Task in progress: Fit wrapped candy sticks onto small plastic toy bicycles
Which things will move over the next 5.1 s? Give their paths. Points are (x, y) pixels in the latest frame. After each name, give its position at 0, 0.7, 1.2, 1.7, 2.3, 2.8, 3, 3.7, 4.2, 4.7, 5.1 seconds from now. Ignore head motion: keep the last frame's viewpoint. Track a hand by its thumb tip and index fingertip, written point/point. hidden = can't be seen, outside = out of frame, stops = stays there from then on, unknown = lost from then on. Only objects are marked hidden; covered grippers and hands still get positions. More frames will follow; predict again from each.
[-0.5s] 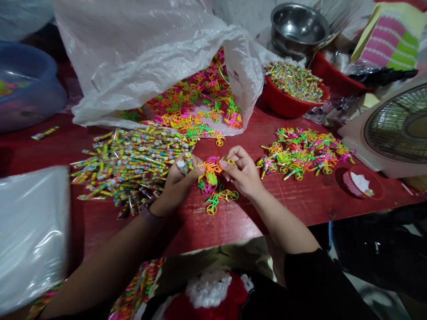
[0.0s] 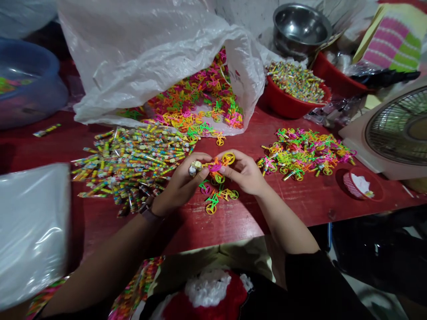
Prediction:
bunch of wrapped candy sticks: (195, 168) (201, 189) (203, 190) (204, 173) (197, 171) (203, 171) (201, 172) (192, 167) (198, 171) (204, 168) (208, 174)
orange toy bicycle with yellow wheels: (222, 162) (224, 168) (222, 170) (222, 170) (221, 175) (222, 172) (223, 171) (222, 171) (227, 172) (241, 150) (225, 154)
yellow toy bicycle with pink wheels: (216, 172) (213, 172) (211, 173) (214, 171) (213, 171) (216, 168) (216, 167) (214, 170) (216, 178) (212, 182) hidden
left hand: (209, 172)/(211, 163) (205, 190)/(209, 176) (203, 192)/(207, 177) (203, 178)/(211, 171) (205, 172)/(207, 169) (215, 172)/(213, 165) (215, 172)/(215, 166) (211, 169)/(212, 165) (212, 173)/(217, 171) (215, 171)/(212, 179) (217, 176)/(220, 173)
right hand: (218, 170)/(217, 160) (222, 178)/(226, 164) (219, 180)/(219, 169) (227, 177)/(214, 160) (216, 175)/(211, 157) (221, 171)/(214, 160) (219, 169)/(215, 161) (216, 174)/(217, 175) (222, 184)/(224, 185) (235, 153)/(242, 150) (227, 157)/(231, 156)

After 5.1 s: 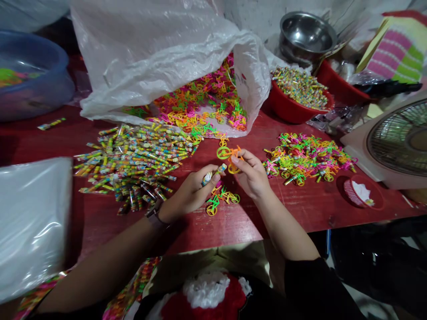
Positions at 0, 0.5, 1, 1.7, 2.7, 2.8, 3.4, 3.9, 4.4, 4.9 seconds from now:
bunch of wrapped candy sticks: (211, 175) (207, 182) (204, 180) (206, 176) (200, 165) (205, 172) (205, 173) (196, 159) (199, 168) (203, 177)
orange toy bicycle with yellow wheels: (230, 156) (226, 171) (226, 173) (218, 161) (213, 171) stops
yellow toy bicycle with pink wheels: hidden hidden hidden hidden (227, 158) (225, 158) (210, 215) (198, 227) (225, 157) (220, 166)
left hand: (221, 177)/(223, 174) (222, 182)/(214, 192) (224, 182)/(219, 193) (218, 174)/(216, 182) (212, 167)/(208, 168) (216, 171)/(213, 175) (217, 171)/(218, 173) (204, 155)/(205, 160) (210, 164)/(213, 165) (217, 173)/(217, 173)
right hand: (231, 160)/(235, 159) (229, 169)/(230, 171) (227, 168)/(228, 172) (222, 162)/(227, 166) (231, 157)/(230, 168) (231, 158)/(228, 166) (220, 165)/(216, 164) (188, 241)/(181, 229) (225, 157)/(227, 159) (223, 163)/(225, 166)

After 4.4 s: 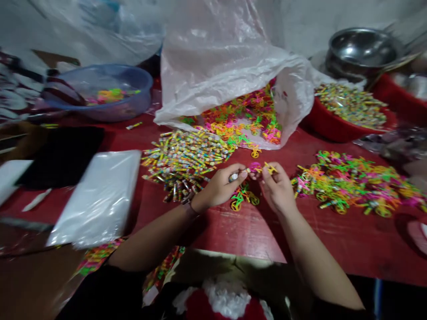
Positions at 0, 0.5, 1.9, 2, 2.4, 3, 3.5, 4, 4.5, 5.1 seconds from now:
bunch of wrapped candy sticks: (236, 175) (239, 184) (232, 167) (236, 171) (250, 184) (247, 185) (236, 170) (232, 182) (244, 180) (250, 183)
yellow toy bicycle with pink wheels: (262, 169) (256, 176) hidden hidden hidden hidden hidden hidden hidden hidden
green toy bicycle with yellow wheels: (250, 197) (250, 197) (253, 197) (250, 193) (261, 180) (258, 181) (245, 173) hidden hidden hidden
left hand: (248, 173)/(249, 175) (253, 183)/(251, 183) (241, 166)/(237, 169) unknown
right hand: (263, 170)/(263, 171) (260, 175)/(261, 178) (254, 196)/(258, 186) (249, 201)/(250, 192) (263, 179)/(261, 178) (259, 178)/(260, 181) (271, 171)/(267, 169) (247, 178)/(249, 173) (258, 177)/(260, 173) (259, 178)/(257, 181)

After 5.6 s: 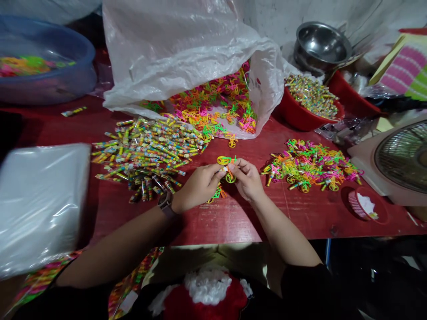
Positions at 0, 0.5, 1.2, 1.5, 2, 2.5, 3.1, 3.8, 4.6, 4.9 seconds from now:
green toy bicycle with pink wheels: (206, 182) (206, 182) (225, 162) (229, 165) (229, 162) hidden hidden hidden hidden hidden
wrapped candy stick: hidden hidden (210, 158) (222, 165) (222, 166) hidden hidden hidden hidden hidden
pink toy bicycle with yellow wheels: (230, 140) (230, 140) (230, 140) (230, 140) (230, 140) (230, 140) (236, 138) (233, 163) stops
few wrapped candy sticks: hidden hidden hidden hidden hidden hidden (204, 145) (210, 163) (222, 167) (221, 169)
left hand: (226, 171)/(225, 177) (191, 162)/(185, 161) (213, 160)/(212, 162) (225, 168)/(224, 170) (225, 169)/(222, 171) (202, 155)/(197, 149) (206, 149)/(205, 143) (223, 160)/(219, 169) (227, 172)/(224, 170) (227, 173)/(220, 173)

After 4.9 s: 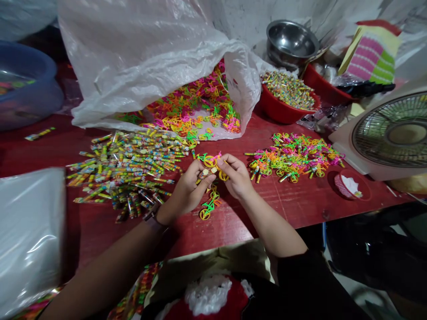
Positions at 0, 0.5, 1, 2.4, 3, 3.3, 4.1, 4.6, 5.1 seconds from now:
few wrapped candy sticks: (207, 172) (202, 171) (180, 153) (195, 175) (184, 181) (188, 181) (201, 166) (203, 170) (205, 172)
green toy bicycle with pink wheels: (201, 158) (199, 159) (197, 160) (210, 170) hidden hidden hidden hidden hidden
pink toy bicycle with yellow wheels: hidden hidden hidden hidden hidden hidden (229, 149) (223, 158) (220, 158)
left hand: (214, 176)/(208, 177) (213, 172)/(207, 176) (185, 147)/(183, 157) (211, 172)/(210, 172) (178, 184)/(190, 179) (183, 185)/(189, 183) (205, 169)/(208, 163) (216, 173)/(213, 164) (215, 172)/(213, 168)
right hand: (218, 161)/(221, 166) (213, 160)/(217, 167) (221, 151)/(218, 146) (211, 169)/(215, 167) (269, 148)/(271, 144) (230, 128)/(231, 123) (225, 150)/(226, 148) (217, 159)/(218, 159) (223, 157)/(225, 156)

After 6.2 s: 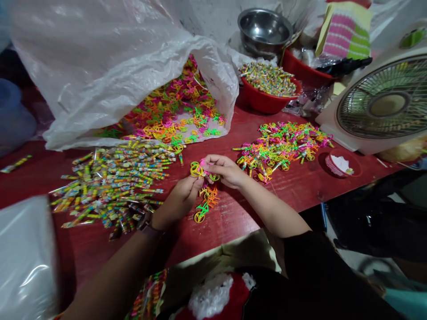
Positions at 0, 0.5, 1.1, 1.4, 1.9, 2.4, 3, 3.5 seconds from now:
green toy bicycle with pink wheels: hidden hidden (197, 174) (203, 175) (218, 166) (216, 168) (211, 182) (208, 176)
wrapped candy sticks: hidden hidden hidden hidden hidden (170, 164) (201, 173) (193, 167)
left hand: (202, 179)/(204, 186) (200, 176)/(199, 189) (171, 172)/(162, 171) (163, 172)/(157, 169) (170, 176)/(165, 174) (178, 167)/(174, 163) (202, 176)/(205, 177) (197, 172)/(199, 170)
right hand: (202, 167)/(205, 168) (196, 167)/(202, 169) (209, 162)/(205, 160) (201, 176)/(198, 169) (213, 164)/(215, 156) (220, 158)/(216, 150) (221, 180)/(213, 177) (219, 175)/(211, 172)

